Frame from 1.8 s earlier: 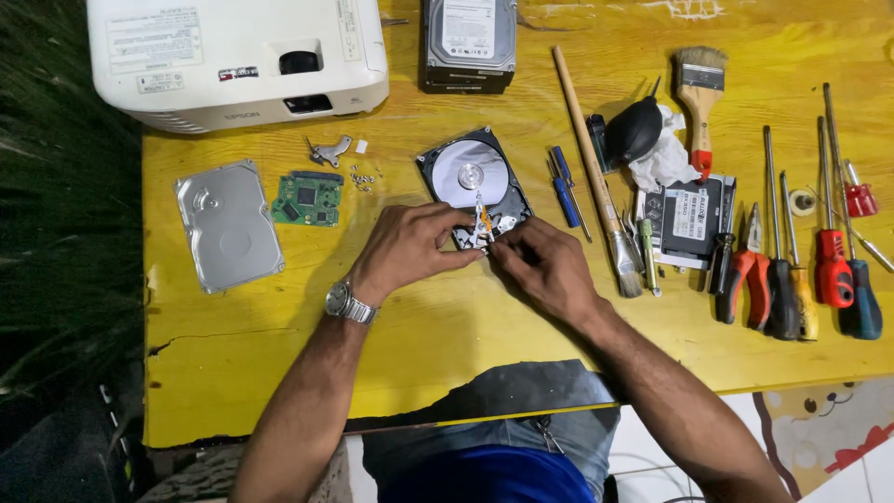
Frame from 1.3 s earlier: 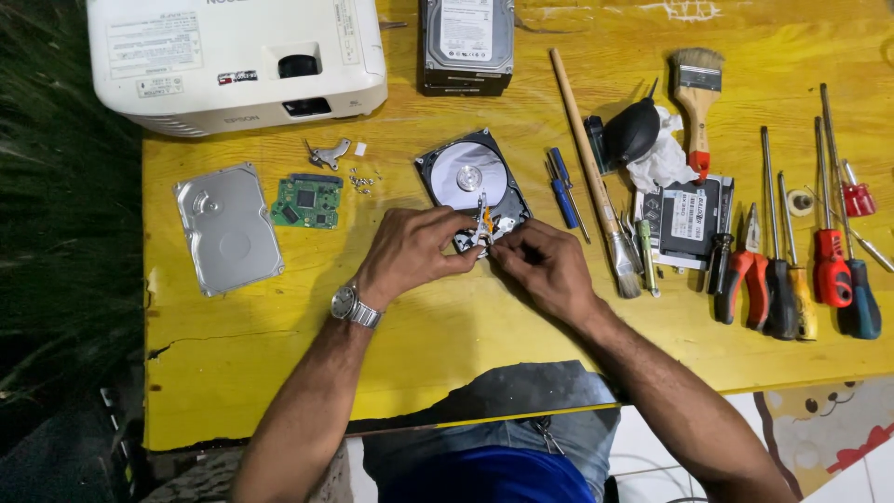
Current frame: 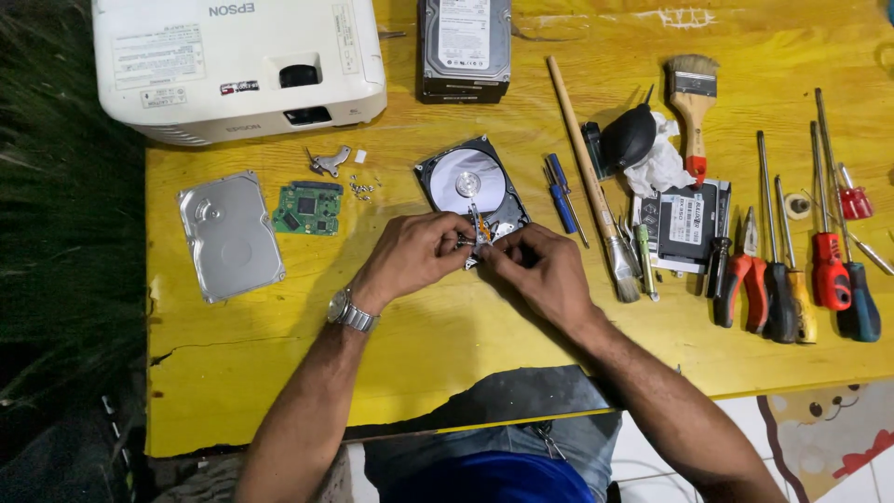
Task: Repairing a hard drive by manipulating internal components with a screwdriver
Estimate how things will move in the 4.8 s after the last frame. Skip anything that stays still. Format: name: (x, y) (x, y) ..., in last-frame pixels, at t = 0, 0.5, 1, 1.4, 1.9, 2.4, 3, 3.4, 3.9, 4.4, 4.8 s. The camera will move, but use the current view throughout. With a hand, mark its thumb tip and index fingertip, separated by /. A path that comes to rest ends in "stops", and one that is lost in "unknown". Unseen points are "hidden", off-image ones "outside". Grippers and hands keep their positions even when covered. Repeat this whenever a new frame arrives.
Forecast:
silver actuator arm with orange ribbon cable: (479, 231) (485, 230) (488, 231) (491, 233) (501, 220) (498, 222) (498, 229) (498, 226) (496, 228) (496, 224) (486, 222)
curved metal magnet plate: hidden hidden hidden hidden (479, 230) (364, 189) (368, 216) (366, 218) (358, 214) stops
left hand: (469, 251)/(470, 235) (475, 245)/(480, 235) (475, 248)/(482, 222) (474, 248)/(480, 234) (466, 241)/(475, 227) (344, 190)/(354, 179) (350, 202)/(363, 198) (349, 199)/(363, 196) (327, 172)/(342, 173) (503, 232)/(482, 232) (488, 225)/(476, 233)
right hand: (485, 253)/(495, 252) (485, 258)/(495, 251) (491, 261)/(497, 247) (492, 258)/(496, 247) (497, 249)/(497, 250) (498, 255)/(499, 251) (496, 256)/(502, 250) (494, 257)/(502, 253) (493, 257)/(503, 251) (496, 258)/(506, 249) (527, 233)/(530, 221)

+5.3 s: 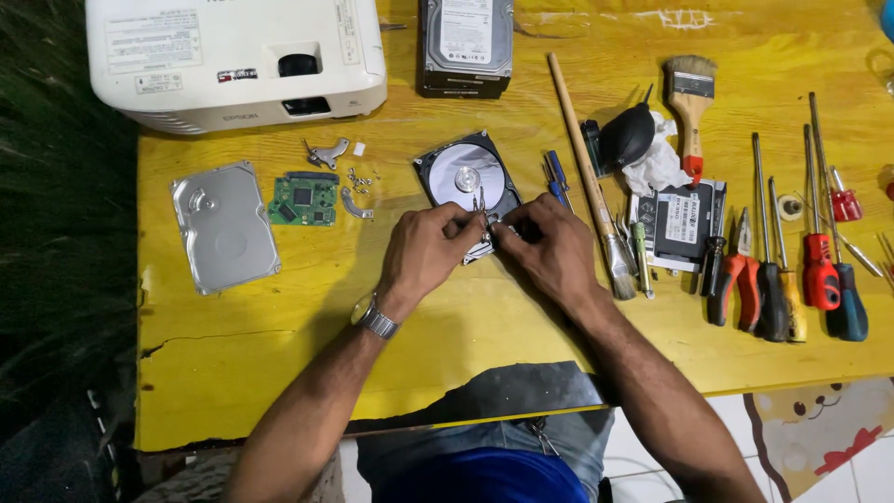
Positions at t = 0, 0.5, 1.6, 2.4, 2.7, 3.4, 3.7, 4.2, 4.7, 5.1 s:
silver actuator arm with orange ribbon cable: (483, 218) (479, 218) (481, 221) (484, 218) (487, 219) (490, 220) (486, 210) (488, 210) (502, 230) (492, 232)
left hand: (482, 222)/(472, 227) (479, 220)/(469, 227) (477, 221)/(469, 229) (468, 215)/(474, 220) (472, 221)/(476, 223) (486, 239)/(491, 215) (484, 230)/(485, 209) (482, 227)/(484, 200) (477, 222)/(491, 222) (474, 220)/(484, 224)
right hand: (496, 228)/(508, 222) (489, 228)/(505, 227) (493, 232)/(505, 213) (503, 230)/(508, 218) (500, 233)/(509, 221) (510, 237)/(514, 220) (513, 237)/(516, 215) (522, 228)/(522, 206) (527, 224)/(530, 210) (524, 226)/(527, 213)

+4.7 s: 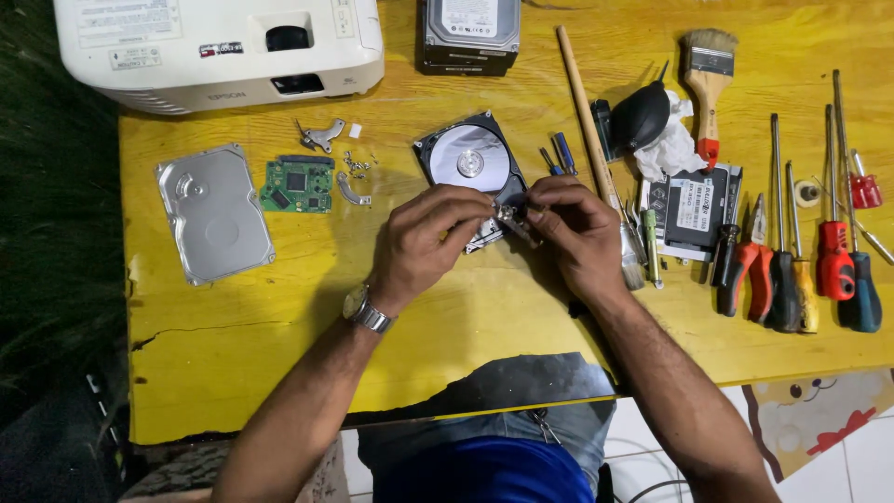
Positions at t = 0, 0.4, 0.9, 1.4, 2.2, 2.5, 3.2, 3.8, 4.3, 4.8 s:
silver actuator arm with orange ribbon cable: (508, 219) (497, 222) (495, 219) (493, 217) (489, 219) (486, 214) (488, 206) stops
left hand: (482, 212)/(497, 213) (479, 210)/(490, 214) (477, 209)/(489, 215) (475, 208)/(487, 215) (472, 204)/(482, 209) (467, 201)/(476, 206) stops
right hand: (533, 213)/(537, 198) (531, 215)/(534, 201) (526, 220)/(531, 204) (522, 225)/(529, 204) (514, 236)/(522, 192) (513, 244)/(511, 194) (518, 255)/(504, 242) (520, 251)/(507, 241) (515, 248)/(506, 242) (521, 245)/(506, 251)

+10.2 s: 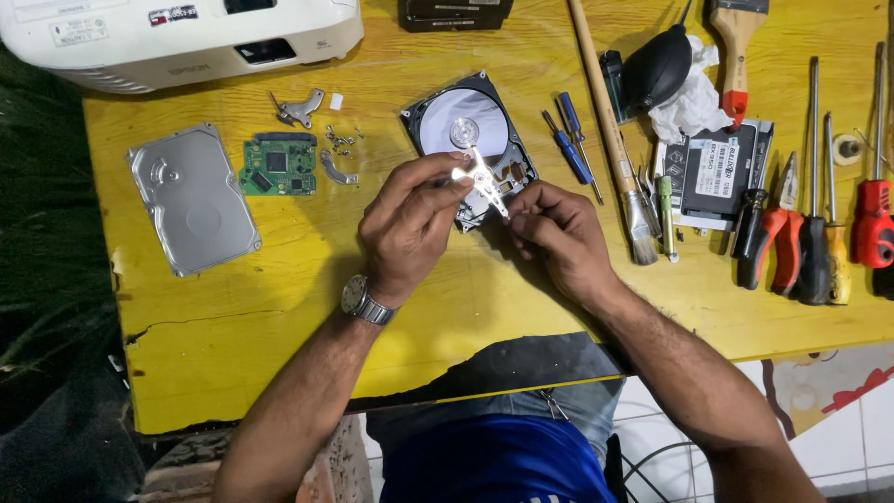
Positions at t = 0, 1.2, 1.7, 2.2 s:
right hand: (516, 224)/(505, 218) (512, 219)/(505, 219) (532, 207)/(510, 216) (528, 213)/(517, 217)

